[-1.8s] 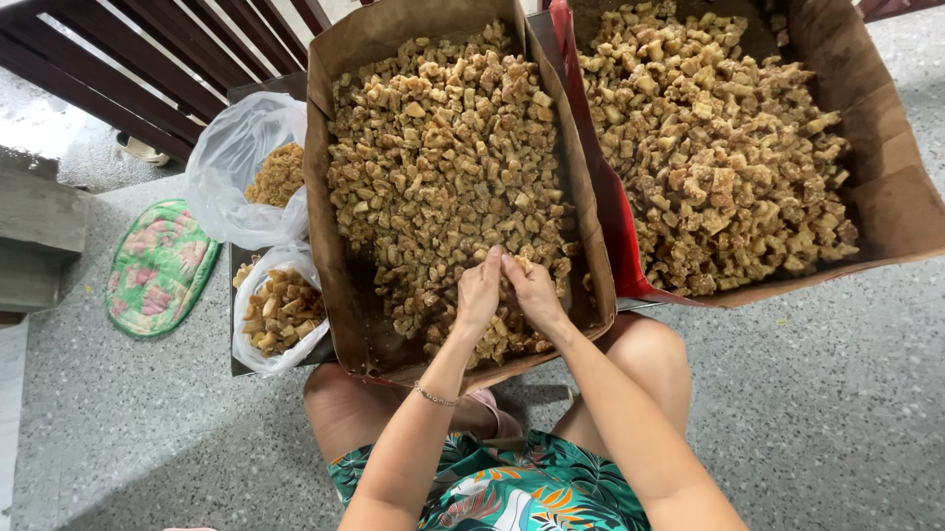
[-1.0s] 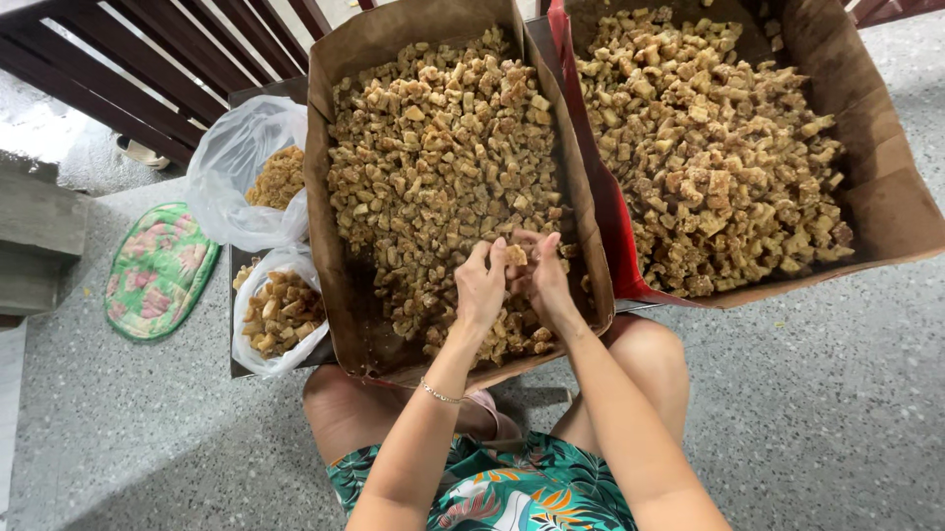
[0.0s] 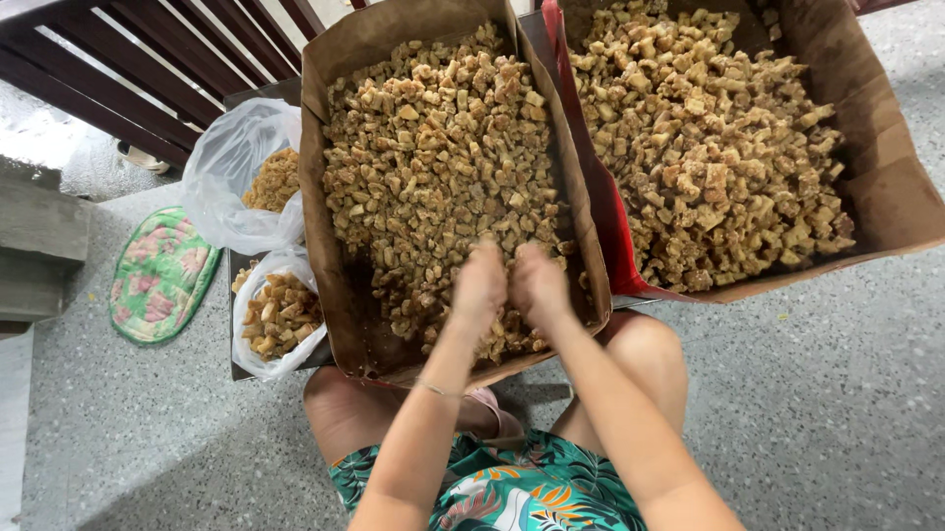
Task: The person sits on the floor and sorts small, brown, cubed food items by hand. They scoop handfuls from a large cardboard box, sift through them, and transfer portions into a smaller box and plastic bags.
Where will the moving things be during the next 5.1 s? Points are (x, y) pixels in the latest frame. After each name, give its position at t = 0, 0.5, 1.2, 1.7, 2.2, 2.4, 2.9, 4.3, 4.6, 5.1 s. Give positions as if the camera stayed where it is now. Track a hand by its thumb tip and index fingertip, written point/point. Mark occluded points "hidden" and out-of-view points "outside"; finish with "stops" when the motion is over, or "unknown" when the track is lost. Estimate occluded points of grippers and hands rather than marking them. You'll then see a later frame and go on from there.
handful of brown food cubes: (521, 264) (526, 267) (566, 259) (556, 263) (543, 264) (542, 266) (515, 275) (538, 255) (595, 240) (545, 253)
left hand: (480, 239)/(494, 269) (497, 239)/(509, 261) (471, 241)/(478, 221) (465, 271)/(472, 258) (452, 272)/(452, 249) (454, 259)/(453, 253) (477, 245)/(492, 246) (489, 246)/(494, 236) (517, 254)/(521, 232) (506, 266)/(504, 242)
right hand: (531, 247)/(527, 268) (559, 230)/(529, 247) (597, 226)/(565, 225) (570, 231)/(555, 234) (555, 234)/(538, 235) (553, 233)/(535, 236) (543, 232)/(502, 237) (569, 223)/(538, 225) (624, 213)/(597, 210) (574, 223)/(550, 228)

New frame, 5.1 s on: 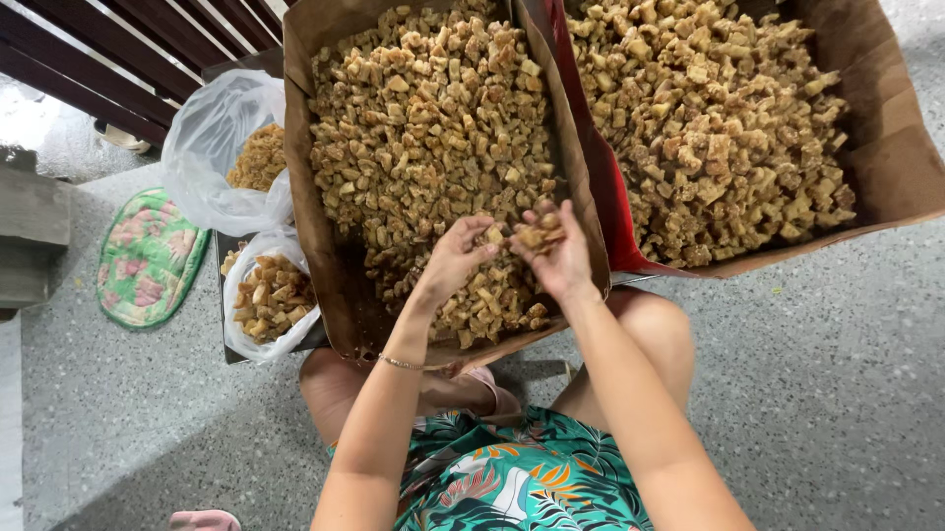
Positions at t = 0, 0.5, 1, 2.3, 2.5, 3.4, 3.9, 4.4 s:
handful of brown food cubes: (540, 233) (519, 246) (516, 247) (513, 248) (510, 253) (527, 236) (521, 241) (517, 236)
left hand: (500, 248)/(498, 223) (445, 221)/(451, 203) (447, 281)/(447, 265) (426, 205)/(460, 203) (474, 209)/(503, 201) (471, 283)/(470, 265) (506, 230)/(504, 211) (460, 215)/(474, 194)
right hand: (570, 202)/(545, 208) (535, 210)/(514, 212) (539, 211)/(512, 215) (547, 209)/(505, 216) (547, 214)/(500, 219) (562, 200)/(527, 194) (554, 202)/(510, 198) (553, 201)/(516, 198)

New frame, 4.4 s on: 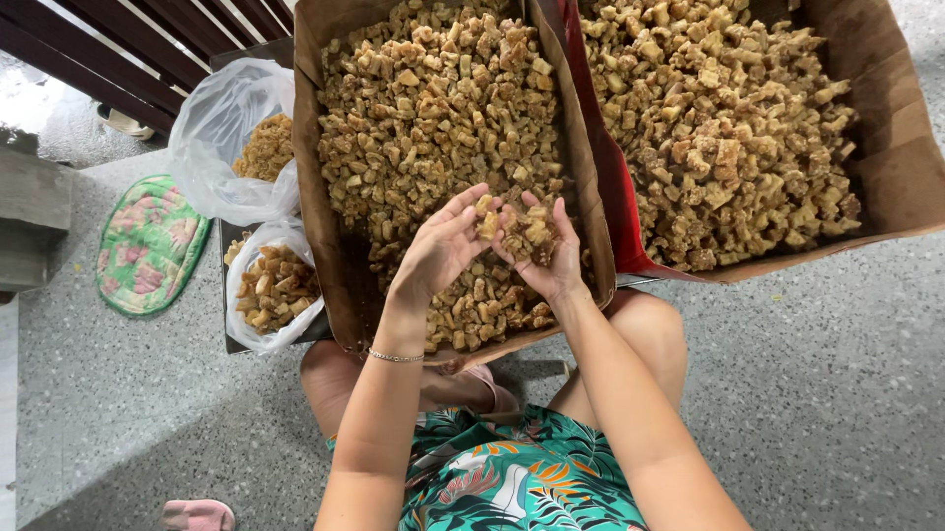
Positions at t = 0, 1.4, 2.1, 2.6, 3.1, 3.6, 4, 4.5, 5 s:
handful of brown food cubes: (527, 233) (534, 239) (521, 243) (528, 238) (669, 143) hidden hidden hidden hidden
left hand: (472, 209)/(486, 189) (520, 255)/(520, 238) (500, 261)/(490, 223) (528, 259)/(515, 231) (493, 301)/(454, 246) (506, 301)/(476, 259) (484, 248)/(484, 240) (503, 213)/(523, 194) (485, 229)/(493, 200)
right hand: (565, 199)/(528, 195) (548, 209)/(519, 205) (544, 210)/(516, 208) (551, 208)/(519, 209) (727, 106)/(687, 130) (646, 114)/(641, 115) (553, 204)/(549, 199) (562, 191)/(508, 197) (572, 189)/(534, 186)

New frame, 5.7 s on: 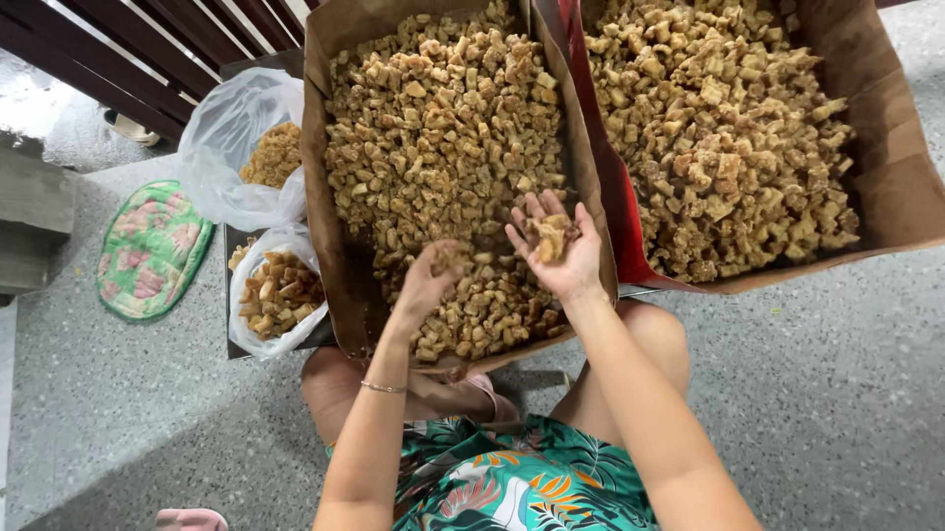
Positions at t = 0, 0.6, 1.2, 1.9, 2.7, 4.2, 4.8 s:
handful of brown food cubes: (551, 237) (529, 249) (528, 253) (514, 259) (516, 265) (528, 253) (518, 259)
left hand: (460, 265)/(456, 244) (507, 233)/(508, 221) (496, 236)/(499, 213) (491, 233)/(492, 236) (503, 251)/(497, 240) (499, 210)/(511, 204) (494, 247)/(488, 196)
right hand: (580, 203)/(547, 192) (571, 214)/(522, 206) (576, 218)/(523, 211) (510, 247)/(499, 239) (515, 247)/(504, 243) (554, 228)/(521, 217) (540, 232)/(515, 232)

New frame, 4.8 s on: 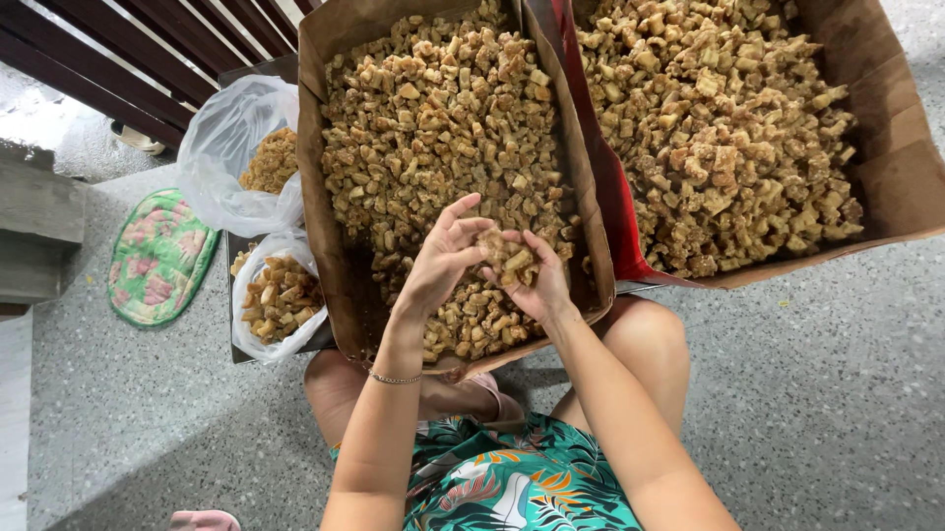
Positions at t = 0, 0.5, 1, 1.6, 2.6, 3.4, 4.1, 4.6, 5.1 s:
handful of brown food cubes: (509, 260) (515, 266) (521, 257) (637, 203) hidden hidden hidden hidden hidden
handful of brown food cubes: hidden hidden hidden hidden hidden (495, 259) (509, 253) stops
left hand: (483, 248)/(477, 197) (501, 243)/(488, 226) (494, 246)/(501, 226) (456, 270)/(461, 249) (512, 313)/(502, 267) (478, 234)/(493, 230) (439, 223)/(449, 210) (428, 278)/(403, 249) (409, 234)/(426, 227)
right hand: (531, 231)/(506, 232) (511, 242)/(502, 235) (537, 227)/(517, 222) (664, 172)/(642, 174) (516, 237)/(513, 232) (524, 221)/(486, 239) (525, 220)/(496, 223) (544, 215)/(524, 236) (529, 225)/(498, 224)

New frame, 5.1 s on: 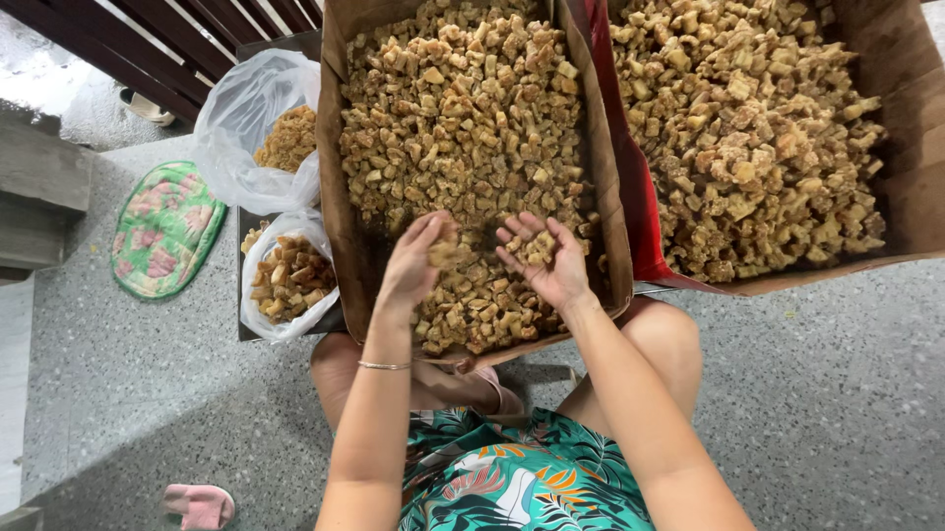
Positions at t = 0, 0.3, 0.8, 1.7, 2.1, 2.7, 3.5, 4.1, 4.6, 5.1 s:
handful of brown food cubes: (537, 249) (527, 253) (534, 252) (524, 259) (526, 267) (547, 248) (552, 235) (553, 241) (608, 210) (840, 163)
left hand: (433, 221)/(449, 215) (504, 226)/(514, 205) (511, 219)/(515, 195) (482, 216)/(493, 205) (500, 235)/(499, 228) (545, 247)/(554, 218) (472, 263)/(472, 251) (541, 233)/(547, 202) (458, 251)/(459, 238) (421, 246)/(420, 233)
right hand: (553, 219)/(523, 216) (555, 212)/(512, 218) (566, 210)/(522, 218) (524, 233)/(510, 228) (520, 236)/(507, 231) (586, 211)/(533, 204) (586, 204)/(551, 202) (586, 201)/(541, 203) (655, 183)/(612, 174) (928, 105)/(901, 116)

